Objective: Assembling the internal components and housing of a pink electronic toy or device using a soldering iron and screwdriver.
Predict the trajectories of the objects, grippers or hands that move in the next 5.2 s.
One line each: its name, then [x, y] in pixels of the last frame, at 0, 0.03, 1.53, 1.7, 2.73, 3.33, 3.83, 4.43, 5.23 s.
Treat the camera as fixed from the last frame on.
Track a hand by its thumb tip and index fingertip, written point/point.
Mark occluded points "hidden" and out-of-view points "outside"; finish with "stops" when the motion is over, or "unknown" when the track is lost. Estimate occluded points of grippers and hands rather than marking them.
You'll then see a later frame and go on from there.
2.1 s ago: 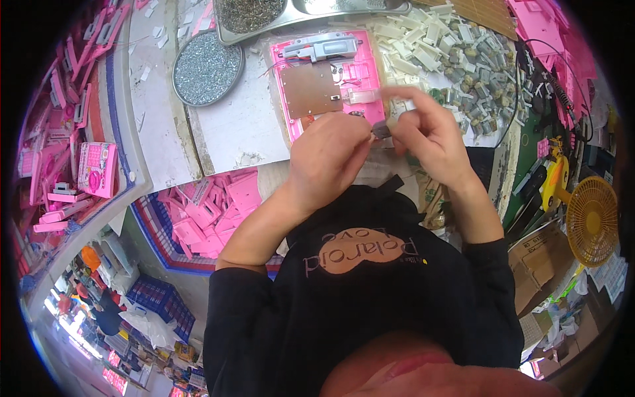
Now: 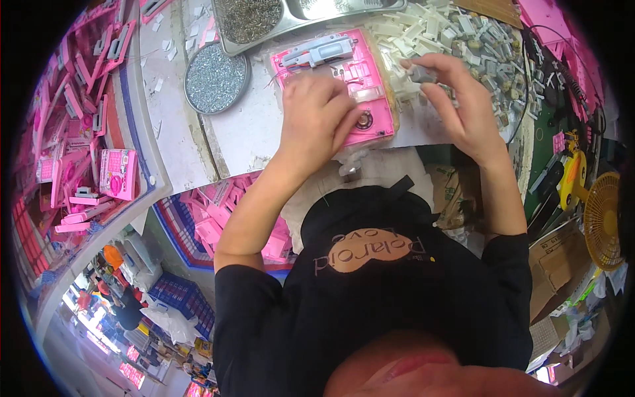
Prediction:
small gray motor: [422, 74] [412, 72] hidden hidden hidden hidden hidden [358, 72] [358, 72]
thin blue wire: hidden hidden [309, 97] [309, 96] [306, 73] hidden hidden hidden hidden
left hand: [358, 113]/[353, 105] [354, 116]/[350, 108] [309, 107]/[298, 111] [310, 108]/[300, 111] [296, 109]/[288, 107] [330, 69]/[322, 69] [329, 62]/[320, 63] [277, 76]/[268, 72] [318, 73]/[319, 71]
right hand: [423, 93]/[417, 67] [413, 90]/[406, 64] [333, 76]/[328, 72] [331, 73]/[322, 68] [321, 66]/[316, 60] [328, 56]/[333, 50] [324, 52]/[335, 46] [342, 54]/[347, 50] [424, 85]/[429, 82]

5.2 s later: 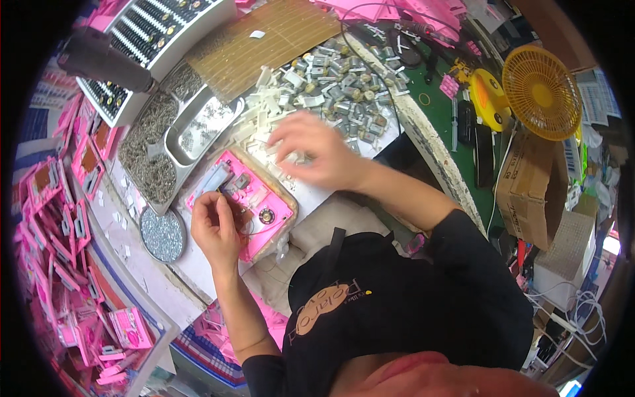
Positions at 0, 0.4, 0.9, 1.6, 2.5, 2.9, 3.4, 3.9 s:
black soldering iron: hidden hidden [471, 116] [346, 125] [328, 149] [320, 158] [317, 160] [310, 164]
left hand: [219, 199]/[220, 197] [223, 200]/[224, 199] [233, 197]/[227, 196] [222, 207]/[221, 204] [236, 196]/[232, 194] [247, 192]/[241, 190] stops
right hand: [287, 159]/[288, 154] [435, 37]/[443, 32] [500, 102]/[482, 85] [353, 139]/[351, 117] [337, 153]/[335, 137] [326, 162]/[321, 147] [320, 164]/[317, 149] [315, 169]/[310, 153]

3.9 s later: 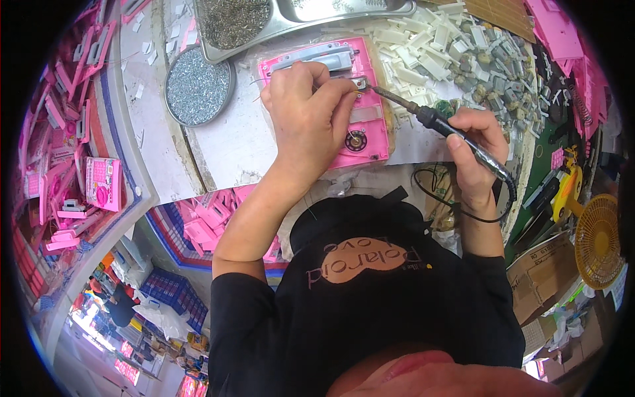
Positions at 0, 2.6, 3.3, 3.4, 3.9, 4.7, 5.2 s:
black soldering iron: [446, 129] [430, 153] [469, 116] [468, 116] [446, 129] [435, 131] [424, 139]
left hand: [349, 97]/[350, 89] [351, 96]/[350, 88] [348, 98]/[349, 89] [347, 96]/[350, 88] [353, 87]/[351, 84] stops
right hand: [448, 138]/[454, 119] [428, 158]/[426, 153] [467, 138]/[479, 115] [465, 136]/[478, 114] [442, 146]/[452, 124] [431, 145]/[439, 129] [426, 156]/[422, 145]

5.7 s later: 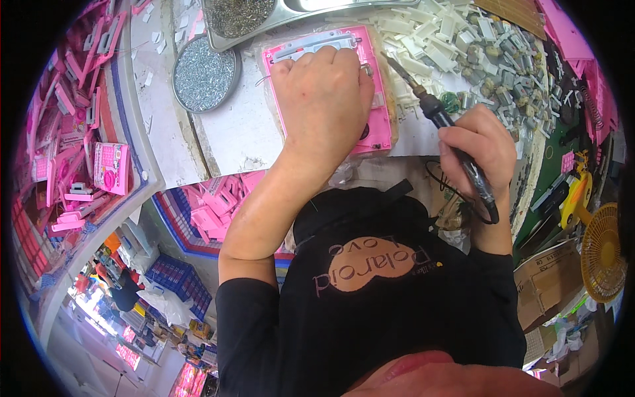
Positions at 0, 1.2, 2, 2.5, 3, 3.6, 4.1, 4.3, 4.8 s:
black soldering iron: [443, 122] [448, 130] [418, 38] [357, 21] [366, 30] [421, 108] [407, 110] stops
thin blue wire: hidden hidden [337, 75] hidden hidden [332, 61] [327, 62] stops
left hand: [360, 73]/[350, 76] [360, 76]/[350, 72] [329, 67]/[325, 63] [330, 70]/[331, 63] [323, 62]/[326, 63] [324, 75]/[316, 78] stops
right hand: [442, 140]/[443, 130] [448, 143]/[452, 134] [384, 72]/[391, 19] [331, 57]/[318, 4] [333, 61]/[329, 14] [415, 124]/[422, 101] [399, 124]/[404, 105] [396, 124]/[403, 107] [398, 123]/[392, 115]

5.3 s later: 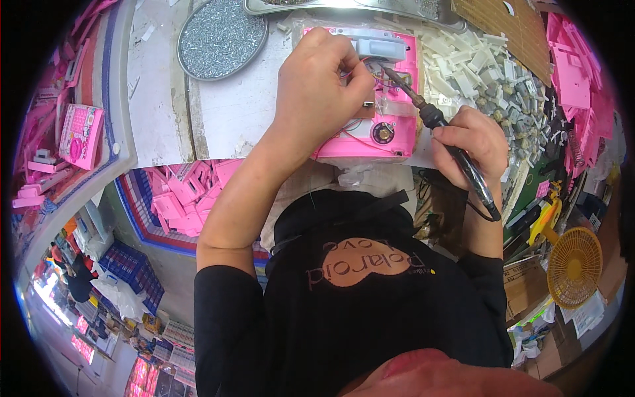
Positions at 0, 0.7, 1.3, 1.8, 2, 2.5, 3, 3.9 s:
black soldering iron: [443, 131] [439, 122] [439, 122] [441, 127] [453, 137] [467, 144] [484, 154] [459, 170]
thin blue wire: [372, 60] [370, 60] [371, 60] [372, 60] [372, 60] [343, 71] [345, 67] [347, 61]
right hand: [432, 135]/[438, 129] [427, 127]/[431, 120] [426, 125]/[431, 117] [430, 131]/[436, 124] [443, 141]/[452, 133] [456, 151]/[469, 141] [474, 162]/[491, 154] [451, 180]/[457, 166]

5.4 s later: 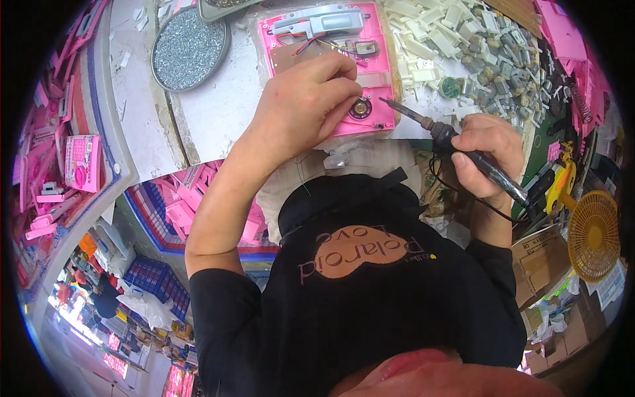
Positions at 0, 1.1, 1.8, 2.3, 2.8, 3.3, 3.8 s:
black soldering iron: [458, 145] [442, 140] [585, 217] [573, 139] hidden hidden hidden
left hand: [348, 99]/[353, 91] [348, 100]/[350, 95] [337, 100]/[346, 92] [312, 96]/[331, 81] [327, 106]/[350, 87] [337, 70]/[359, 46] [340, 72]/[346, 58]
right hand: [454, 158]/[460, 141] [433, 145]/[435, 133] [589, 214]/[590, 214] [564, 139]/[566, 135] [534, 141]/[547, 134] [372, 49]/[392, 47] [367, 81]/[373, 75]

